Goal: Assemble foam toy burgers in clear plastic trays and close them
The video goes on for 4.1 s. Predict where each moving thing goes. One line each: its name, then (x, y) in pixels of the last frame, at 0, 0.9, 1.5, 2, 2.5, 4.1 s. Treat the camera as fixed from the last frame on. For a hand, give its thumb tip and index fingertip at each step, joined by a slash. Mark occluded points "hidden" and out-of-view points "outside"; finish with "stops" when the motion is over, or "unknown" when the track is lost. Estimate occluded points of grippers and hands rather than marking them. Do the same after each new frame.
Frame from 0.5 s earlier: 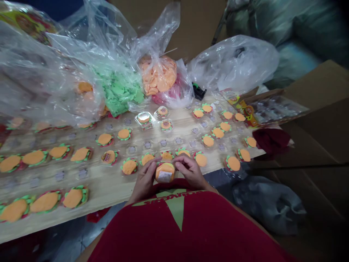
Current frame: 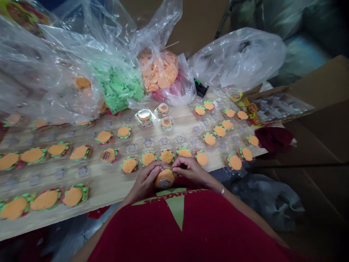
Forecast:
foam toy burger in clear clamshell tray: (165, 179) (168, 178) (169, 176) (168, 178) (170, 182) (168, 149)
left hand: (161, 168)/(167, 166) (167, 170)/(169, 168) (165, 168)/(167, 164) (162, 168)/(165, 166) (165, 172)/(166, 172) (172, 148)/(166, 140)
right hand: (173, 170)/(175, 171) (169, 168)/(172, 169) (170, 165)/(172, 166) (173, 165)/(174, 168) (169, 170)/(173, 172) (176, 146)/(173, 147)

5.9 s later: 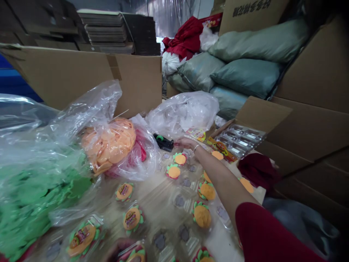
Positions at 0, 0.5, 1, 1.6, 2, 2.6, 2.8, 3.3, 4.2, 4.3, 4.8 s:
foam toy burger in clear clamshell tray: hidden (132, 248) (129, 244) (125, 248) (115, 254) (118, 256) (120, 255) outside (127, 216) stops
right hand: (173, 143)/(175, 144) (177, 140)/(178, 143) (142, 228)/(149, 226) (145, 223)/(150, 223) (136, 215)/(134, 220) (130, 243)/(139, 244) (131, 239)/(140, 239) outside (187, 157)/(185, 157) (180, 166)/(181, 163) (185, 178)/(184, 179)

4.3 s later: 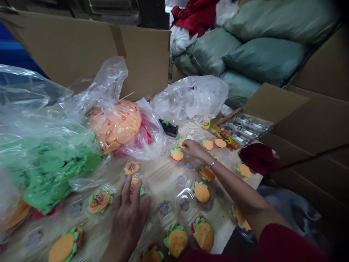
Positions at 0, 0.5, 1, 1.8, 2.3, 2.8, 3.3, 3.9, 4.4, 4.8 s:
foam toy burger in clear clamshell tray: (177, 155) (177, 154) (176, 154) outside outside outside outside outside outside outside
left hand: (146, 198)/(143, 184) (170, 155)/(171, 158) (165, 154)/(165, 154) outside/(150, 255) outside outside outside outside outside outside
right hand: (183, 149)/(184, 146) (187, 160)/(186, 161) (189, 164)/(187, 166) outside/(167, 248) outside/(163, 240) outside outside outside outside outside

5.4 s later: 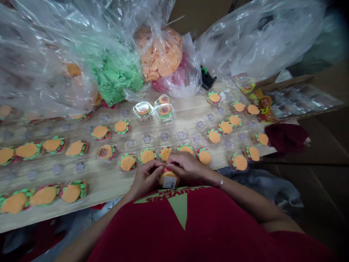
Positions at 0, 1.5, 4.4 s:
foam toy burger in clear clamshell tray: (169, 180) (172, 166) (179, 126)
left hand: (166, 168)/(167, 168) (165, 155)/(161, 159) (177, 113)/(173, 119)
right hand: (168, 166)/(172, 169) (177, 156)/(176, 158) (216, 77)/(217, 79)

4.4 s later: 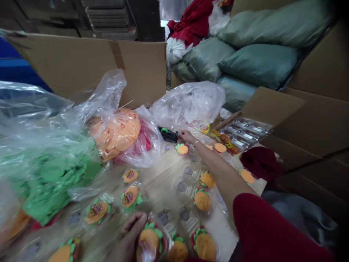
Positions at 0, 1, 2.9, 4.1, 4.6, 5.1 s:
foam toy burger in clear clamshell tray: (149, 242) (140, 214) (153, 178) stops
foam toy burger in clear clamshell tray: (182, 149) (182, 149) (174, 198) outside outside outside
left hand: (144, 211)/(143, 218) (138, 189)/(137, 193) (163, 185)/(166, 180) unknown
right hand: (179, 133)/(180, 135) (149, 201)/(156, 204) (185, 187)/(180, 180) outside/(152, 248) outside (149, 259)/outside

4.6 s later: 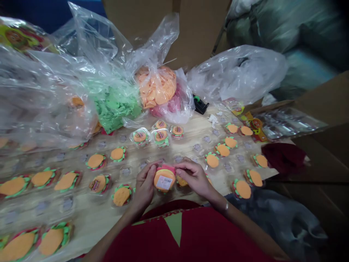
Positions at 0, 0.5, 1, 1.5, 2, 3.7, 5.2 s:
foam toy burger in clear clamshell tray: (164, 179) (164, 169) (166, 189) (169, 197) (170, 200) (170, 180) (173, 152)
left hand: (154, 166)/(160, 163) (157, 159)/(162, 158) (169, 176)/(170, 182) (163, 189)/(166, 187) (165, 192)/(168, 194) (165, 169)/(165, 179) (169, 146)/(166, 147)
right hand: (177, 172)/(172, 169) (175, 163)/(172, 165) (173, 179)/(174, 182) (180, 188)/(182, 192) (178, 191)/(181, 195) (166, 173)/(162, 184) (202, 112)/(201, 109)

